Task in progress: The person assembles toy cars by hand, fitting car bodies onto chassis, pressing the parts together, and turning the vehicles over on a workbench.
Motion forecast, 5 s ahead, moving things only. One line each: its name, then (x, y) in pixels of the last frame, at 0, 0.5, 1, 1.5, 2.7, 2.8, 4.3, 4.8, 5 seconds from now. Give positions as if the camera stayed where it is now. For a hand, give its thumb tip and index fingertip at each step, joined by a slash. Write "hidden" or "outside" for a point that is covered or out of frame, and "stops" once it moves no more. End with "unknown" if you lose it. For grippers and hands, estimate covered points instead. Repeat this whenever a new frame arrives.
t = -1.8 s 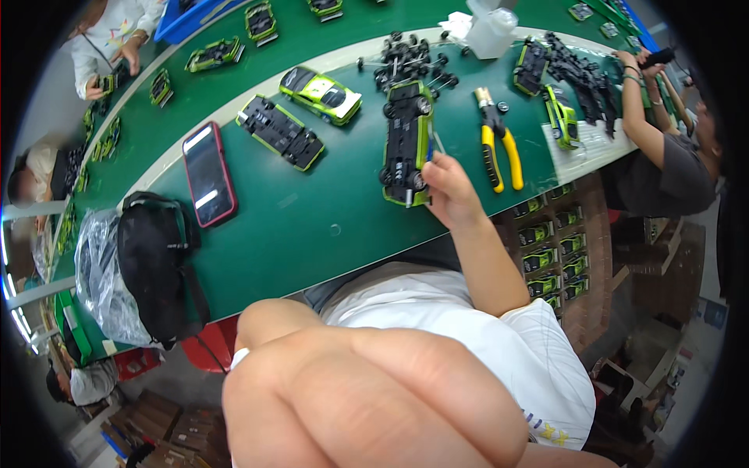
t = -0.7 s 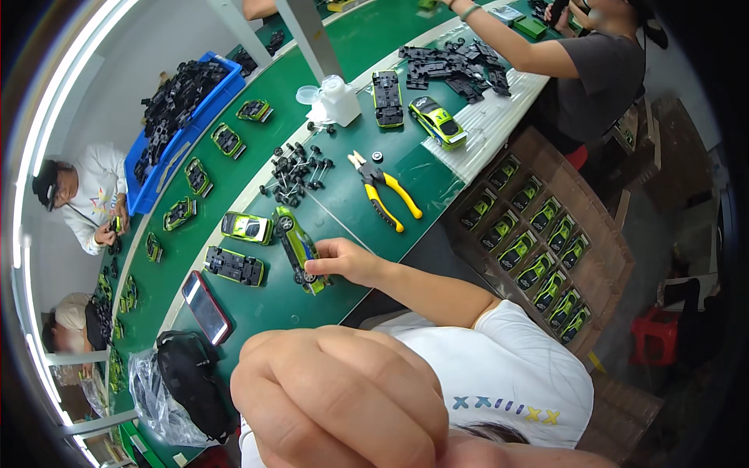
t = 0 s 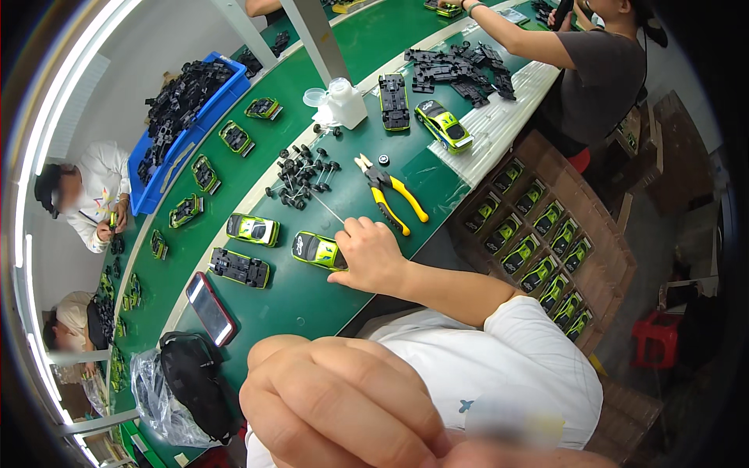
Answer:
left hand: outside (292, 445)/(278, 427) (337, 290)/(325, 253) (313, 251)/(296, 215) (240, 157)/(241, 139) (217, 142)/(219, 135) (144, 230)/(142, 230) (135, 233)/(145, 230) (129, 250)/(133, 243)
right hand: (333, 279)/(346, 247) (377, 36)/(388, 51) (379, 27)/(376, 45) (345, 18)/(339, 26) (297, 152)/(267, 156) (296, 181)/(271, 178) (372, 153)/(363, 159) (364, 157)/(359, 163) (364, 157)/(357, 162)

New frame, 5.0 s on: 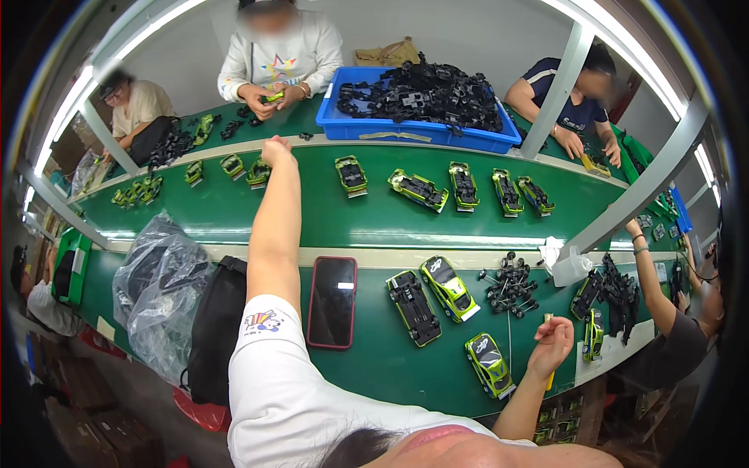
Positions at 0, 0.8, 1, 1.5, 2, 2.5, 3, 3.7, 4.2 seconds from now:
left hand: (268, 134)/(277, 133) (558, 436)/(564, 435) outside outside (340, 156)/(346, 146) (339, 116)/(312, 101) (391, 80)/(389, 72) outside outside
right hand: (561, 323)/(551, 319) (549, 314)/(540, 314) (544, 318)/(536, 317) (549, 325)/(541, 322) (544, 317)/(532, 317) (547, 315)/(538, 315) (550, 317)/(541, 318) (540, 314)/(533, 313) (541, 322)/(533, 319)

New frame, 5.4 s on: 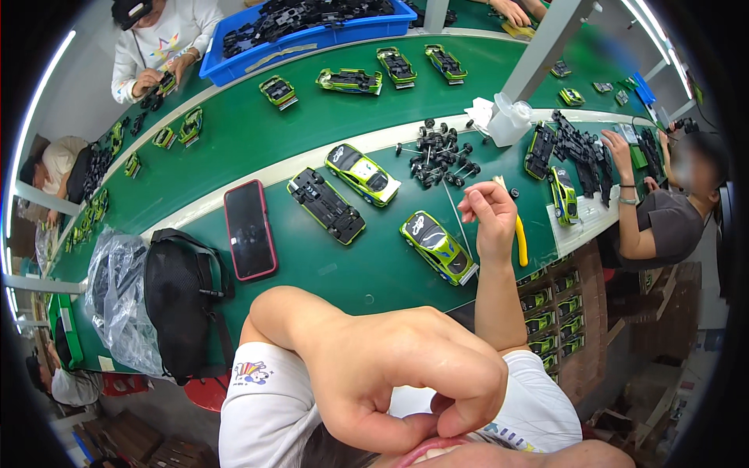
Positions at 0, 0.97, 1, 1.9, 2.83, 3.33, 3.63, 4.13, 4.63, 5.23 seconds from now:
left hand: (434, 417)/(430, 435) outside/(409, 425) outside/(365, 444) (252, 405)/(253, 411) (285, 393)/(322, 383) (301, 382)/(347, 377) (309, 380)/(355, 379) (340, 379)/(399, 377) (402, 392)/(470, 383) (439, 366)/(480, 347)
right hand: (471, 192)/(467, 191) (468, 189)/(467, 189) (466, 190)/(466, 190) (452, 188)/(452, 191) (447, 188)/(447, 193) (446, 189)/(448, 194) (447, 190)/(449, 194) (446, 191)/(448, 195) (452, 192)/(454, 196) (445, 184)/(446, 186)

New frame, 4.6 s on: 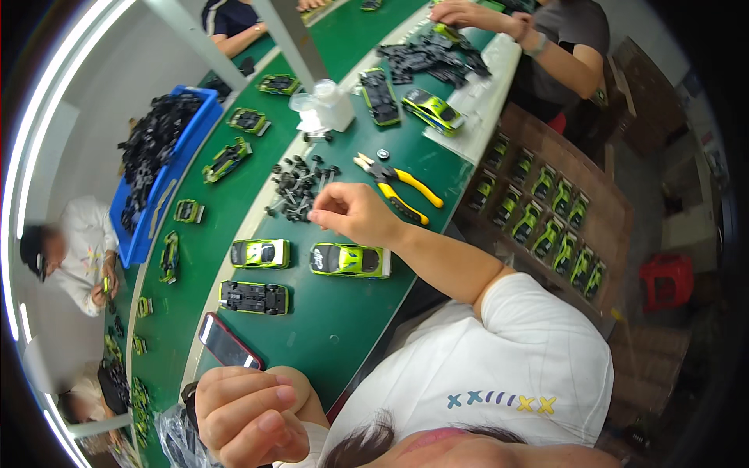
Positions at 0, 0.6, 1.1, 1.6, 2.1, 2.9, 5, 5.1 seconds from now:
lime green toy car: (433, 110) (433, 110) (433, 110) (433, 110) (428, 100) (342, 236) (347, 211) (349, 212)
left hand: (269, 434)/(258, 422) (296, 403)/(288, 383) (348, 455)/(333, 433) outside outside (327, 206)/(318, 185) (334, 197)/(352, 196) (336, 199)/(353, 196)
right hand: (310, 217)/(317, 216) (298, 218)/(305, 215) (310, 218)/(314, 217) (402, 118)/(406, 112) (426, 111)/(434, 87) (363, 208)/(329, 220) (412, 187)/(384, 170) (416, 180)/(393, 159)

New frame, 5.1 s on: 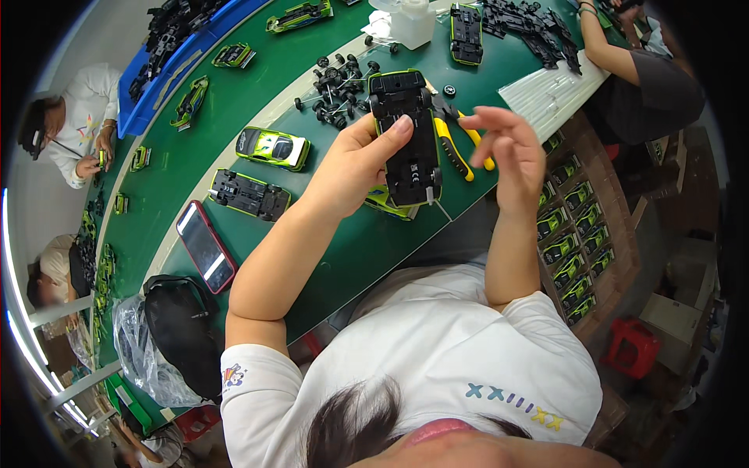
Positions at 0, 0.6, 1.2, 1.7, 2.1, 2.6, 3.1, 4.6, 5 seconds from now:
lime green toy car: (406, 138) (413, 149) (420, 160) (428, 156) (429, 155) (431, 160) (430, 156) (389, 132) (396, 124)
left hand: (401, 118)/(415, 122) (412, 138)/(420, 131) (432, 159)/(431, 143) (424, 154)/(429, 137) (424, 164)/(418, 148) (431, 170)/(418, 143) (432, 177)/(417, 140) (391, 139)/(371, 74) (399, 156)/(362, 66)
right hand: (504, 142)/(478, 106) (544, 179)/(481, 134) (437, 145)/(425, 116) (442, 156)/(434, 124) (439, 164)/(437, 127) (441, 146)/(429, 118) (449, 145)/(440, 118) (369, 169)/(437, 87) (380, 158)/(431, 93)

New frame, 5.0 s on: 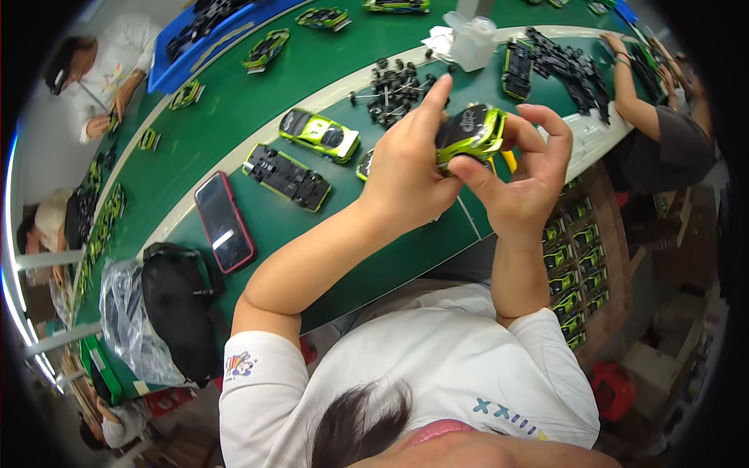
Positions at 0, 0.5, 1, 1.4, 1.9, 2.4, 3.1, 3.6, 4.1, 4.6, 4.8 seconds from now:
lime green toy car: (468, 138) (459, 128) (439, 91) (367, 29) (290, 50) (270, 48) (151, 91) (187, 95) (219, 86) (258, 81) (262, 83)
left hand: (452, 169)/(441, 78) (445, 153)/(421, 61) (427, 120)/(375, 40) (374, 68)/(268, 14) (311, 90)/(254, 23) (297, 57)/(235, 24) (170, 61)/(154, 64) (207, 70)/(179, 51) (249, 65)/(208, 49) (292, 67)/(252, 42) (294, 69)/(261, 40)
right hand: (448, 166)/(501, 118) (443, 150)/(511, 99) (418, 114)/(487, 70) (377, 48)/outside (272, 107)/(301, 22) (259, 93)/(311, 8) (371, 28)/(369, 16) (519, 12)/(504, 0) (512, 20)/(503, 13) (528, 18)/(520, 7) (533, 25)/(533, 20)

